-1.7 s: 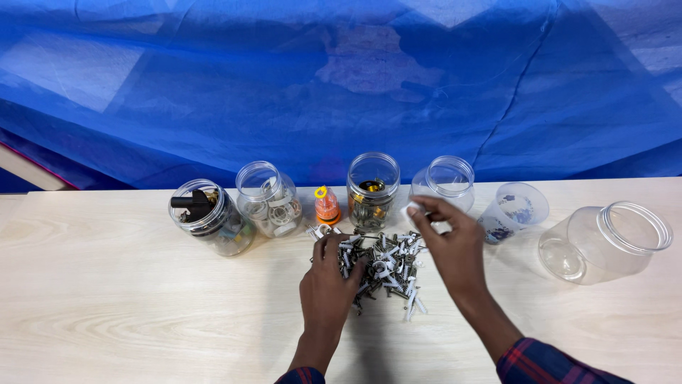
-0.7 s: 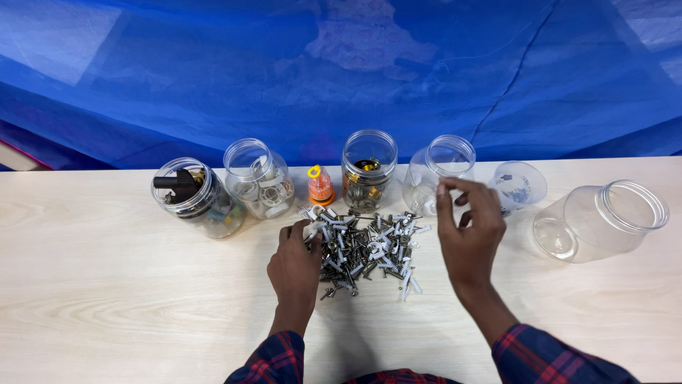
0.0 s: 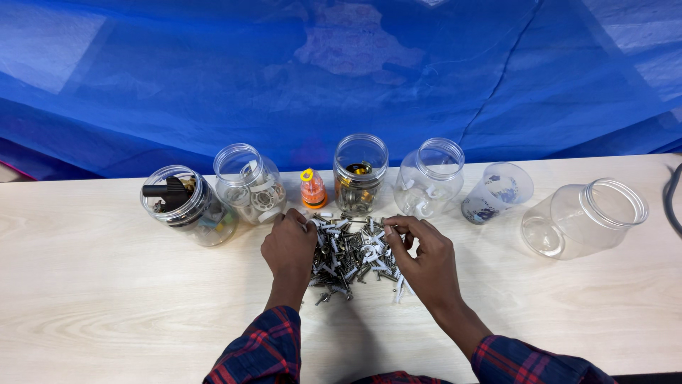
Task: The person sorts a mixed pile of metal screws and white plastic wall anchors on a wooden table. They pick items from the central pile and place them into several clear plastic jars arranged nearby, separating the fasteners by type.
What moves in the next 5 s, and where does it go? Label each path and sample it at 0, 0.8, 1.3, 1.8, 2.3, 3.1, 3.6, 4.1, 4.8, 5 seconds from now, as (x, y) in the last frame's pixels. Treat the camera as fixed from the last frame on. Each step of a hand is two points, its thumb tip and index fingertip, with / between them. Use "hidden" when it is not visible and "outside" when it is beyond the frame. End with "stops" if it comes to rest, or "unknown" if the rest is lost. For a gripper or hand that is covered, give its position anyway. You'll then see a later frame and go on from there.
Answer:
white plastic cable clip: (309, 221) (372, 221) (438, 150) hidden hidden hidden hidden hidden hidden hidden
white plastic cable clip: hidden hidden hidden hidden hidden (364, 239) (395, 192) hidden hidden hidden
left hand: (309, 224)/(301, 224) (358, 237)/(354, 225) (322, 250)/(319, 241) (357, 252)/(350, 243) (370, 260)/(362, 244) (371, 248)/(358, 230) (375, 242)/(361, 222) (369, 257)/(360, 242) (376, 250)/(367, 243) (374, 250)/(365, 243)
right hand: (387, 233)/(385, 222) (378, 227)/(377, 215) (438, 155)/(445, 145) (418, 211)/(418, 203) (399, 233)/(397, 224) (395, 232)/(394, 223) (403, 202)/(404, 191) (439, 180)/(441, 177) (400, 242)/(399, 234) (393, 244)/(391, 234)

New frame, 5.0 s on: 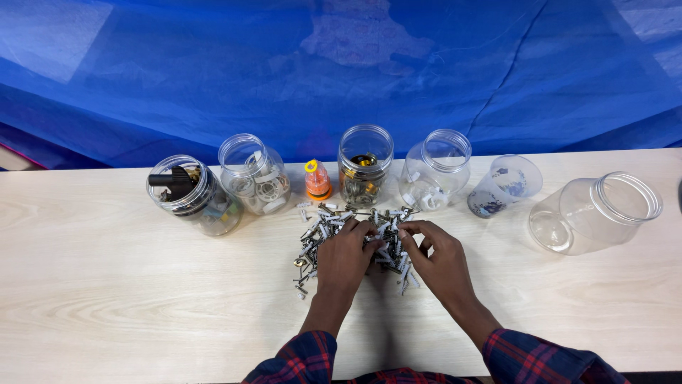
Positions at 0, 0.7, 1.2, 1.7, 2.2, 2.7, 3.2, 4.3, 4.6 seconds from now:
white plastic cable clip: hidden (382, 231) (452, 140) hidden hidden hidden hidden hidden hidden
left hand: (381, 241)/(372, 234) (372, 228)/(374, 228) (364, 240)/(362, 232) (382, 233)/(374, 221) (363, 226)/(360, 220) (349, 253)/(342, 242) (358, 256)/(356, 249) (375, 254)/(369, 242) (374, 257)/(371, 246)
right hand: (400, 235)/(398, 226) (388, 238)/(384, 221) (447, 145)/(452, 132) (452, 164)/(450, 157) (400, 248)/(398, 239) (381, 264)/(387, 248) (386, 254)/(387, 249) (441, 157)/(447, 152) (460, 155)/(462, 153)

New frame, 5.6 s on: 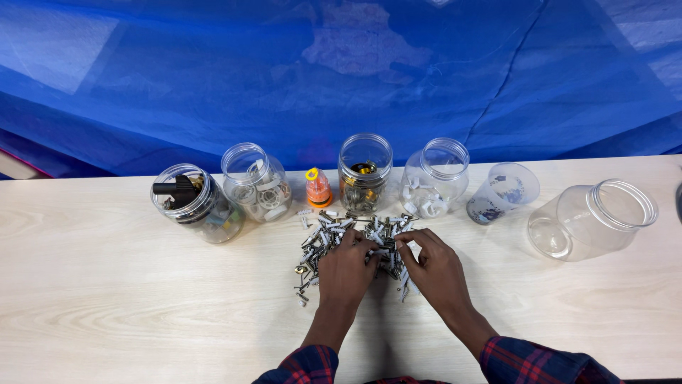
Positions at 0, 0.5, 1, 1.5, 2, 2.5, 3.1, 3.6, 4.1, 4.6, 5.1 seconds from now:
small white cable clip: hidden hidden hidden (301, 227) (313, 223) (376, 230) (401, 187) (447, 151) hidden hidden hidden
small white cable clip: hidden hidden hidden hidden hidden hidden (302, 212) (324, 215) (347, 219) (373, 224) (429, 170)
left hand: (379, 257)/(374, 249) (362, 235)/(357, 227) (311, 225)/(300, 219) (307, 228)/(300, 223) (315, 226)/(311, 220) (378, 241)/(377, 230) (340, 233)/(332, 222) (307, 226)/(303, 213) (302, 218)/(302, 216) (369, 229)/(359, 216) (360, 235)/(353, 224)
right hand: (398, 247)/(398, 240) (427, 193)/(427, 181) (454, 176)/(453, 167) (397, 230)/(392, 218) (395, 233)/(391, 223) (377, 238)/(378, 229) (403, 192)/(404, 186) (450, 156)/(456, 151) (404, 219)/(401, 213) (374, 234)/(375, 219) (428, 177)/(430, 170)

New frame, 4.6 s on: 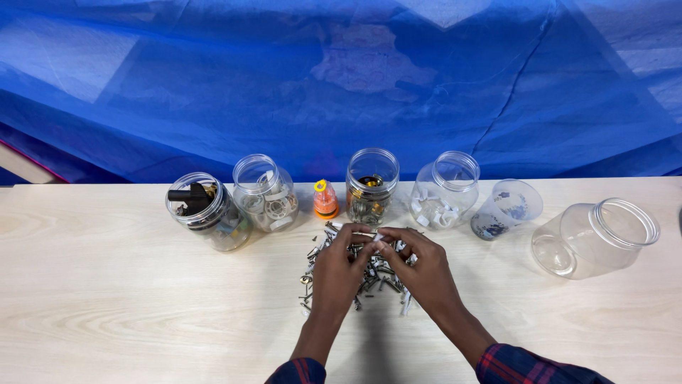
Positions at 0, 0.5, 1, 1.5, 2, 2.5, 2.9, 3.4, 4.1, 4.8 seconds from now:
small white cable clip: (378, 238) (435, 187) hidden hidden hidden hidden hidden hidden hidden hidden
small white cable clip: hidden (337, 224) (337, 224) hidden hidden hidden hidden (395, 231) hidden hidden
left hand: (375, 243)/(365, 230) (365, 248)/(359, 237) (331, 236)/(328, 229) (337, 227)/(335, 224) (332, 226)/(335, 225) (337, 228)/(336, 220) (345, 222)/(339, 218) (381, 242)/(374, 235) (345, 246)/(343, 233) (350, 244)/(342, 239)
right hand: (380, 249)/(380, 233) (434, 194)/(436, 187) (455, 179)/(457, 180) (394, 245)/(396, 247) (395, 246)/(397, 248) (395, 246)/(397, 246) (398, 240)/(398, 236) (404, 229)/(404, 223) (426, 217)/(425, 214) (398, 252)/(396, 246)

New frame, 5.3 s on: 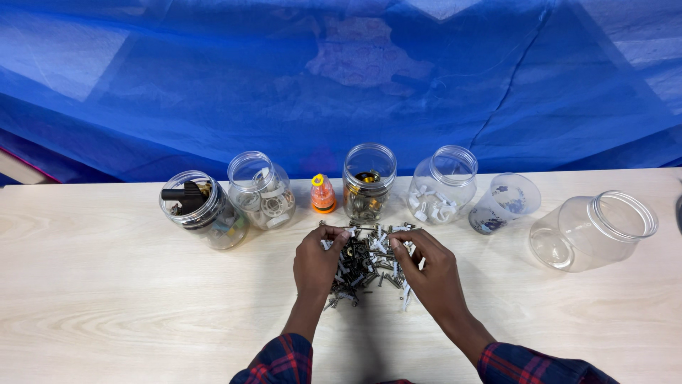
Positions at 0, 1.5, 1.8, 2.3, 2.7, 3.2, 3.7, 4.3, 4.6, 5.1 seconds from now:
small white cable clip: (351, 231) (367, 243) (376, 246) (421, 199) hidden hidden hidden hidden hidden hidden
small white cable clip: hidden hidden hidden hidden hidden hidden (371, 245) (439, 188) hidden hidden
left hand: (347, 235)/(340, 237) (369, 242)/(368, 249) (376, 248)/(377, 259) (341, 238)/(337, 238) (317, 238)/(310, 240) (312, 238)/(308, 240) (366, 250)/(365, 248) (331, 239)/(326, 239) (321, 234)/(319, 228) (322, 233)/(319, 232)
right hand: (392, 245)/(391, 238) (389, 257)/(389, 246) (384, 259)/(383, 245) (422, 204)/(421, 196) (451, 188)/(454, 182) (407, 238)/(404, 229) (374, 256)/(372, 232) (441, 192)/(443, 184) (465, 163)/(469, 157) (405, 243)/(404, 233)

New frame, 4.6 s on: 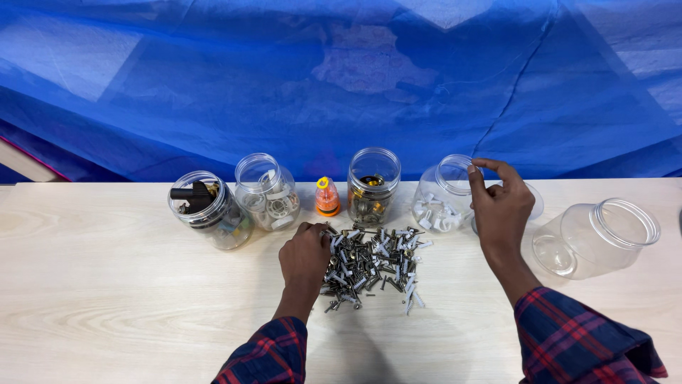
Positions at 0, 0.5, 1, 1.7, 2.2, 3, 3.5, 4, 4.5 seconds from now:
small white cable clip: hidden hidden hidden (378, 256) (471, 165) hidden hidden hidden hidden
small white cable clip: hidden hidden hidden hidden hidden (356, 235) (396, 232) hidden hidden
left hand: (325, 236)/(323, 231) (326, 236)/(323, 234) (322, 234)/(319, 231) (375, 258)/(374, 256) (323, 245)/(317, 246) (359, 239)/(349, 240) (382, 252)/(378, 242) (334, 257)/(329, 246) (331, 260)/(328, 252)
right hand: (470, 168)/(474, 163) (409, 247)/(408, 237) (410, 245)/(409, 235) (385, 266)/(382, 257) (469, 173)/(476, 166) (390, 251)/(390, 238) (404, 241)/(404, 233) (464, 184)/(470, 175) (402, 259)/(399, 252)

